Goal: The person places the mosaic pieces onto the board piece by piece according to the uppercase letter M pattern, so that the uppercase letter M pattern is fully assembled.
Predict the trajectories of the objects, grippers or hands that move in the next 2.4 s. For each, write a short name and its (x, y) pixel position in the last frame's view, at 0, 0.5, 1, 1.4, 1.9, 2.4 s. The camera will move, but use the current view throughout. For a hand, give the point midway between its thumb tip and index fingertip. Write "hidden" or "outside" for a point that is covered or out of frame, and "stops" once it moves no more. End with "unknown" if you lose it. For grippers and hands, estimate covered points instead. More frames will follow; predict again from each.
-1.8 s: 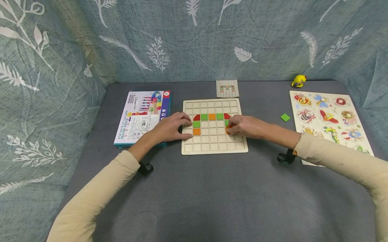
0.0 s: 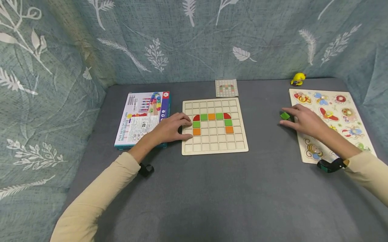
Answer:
green square mosaic tile: (285, 116) (280, 116) (230, 125) (211, 125) stops
right hand: (271, 117) (268, 117) (221, 128) (204, 127) stops

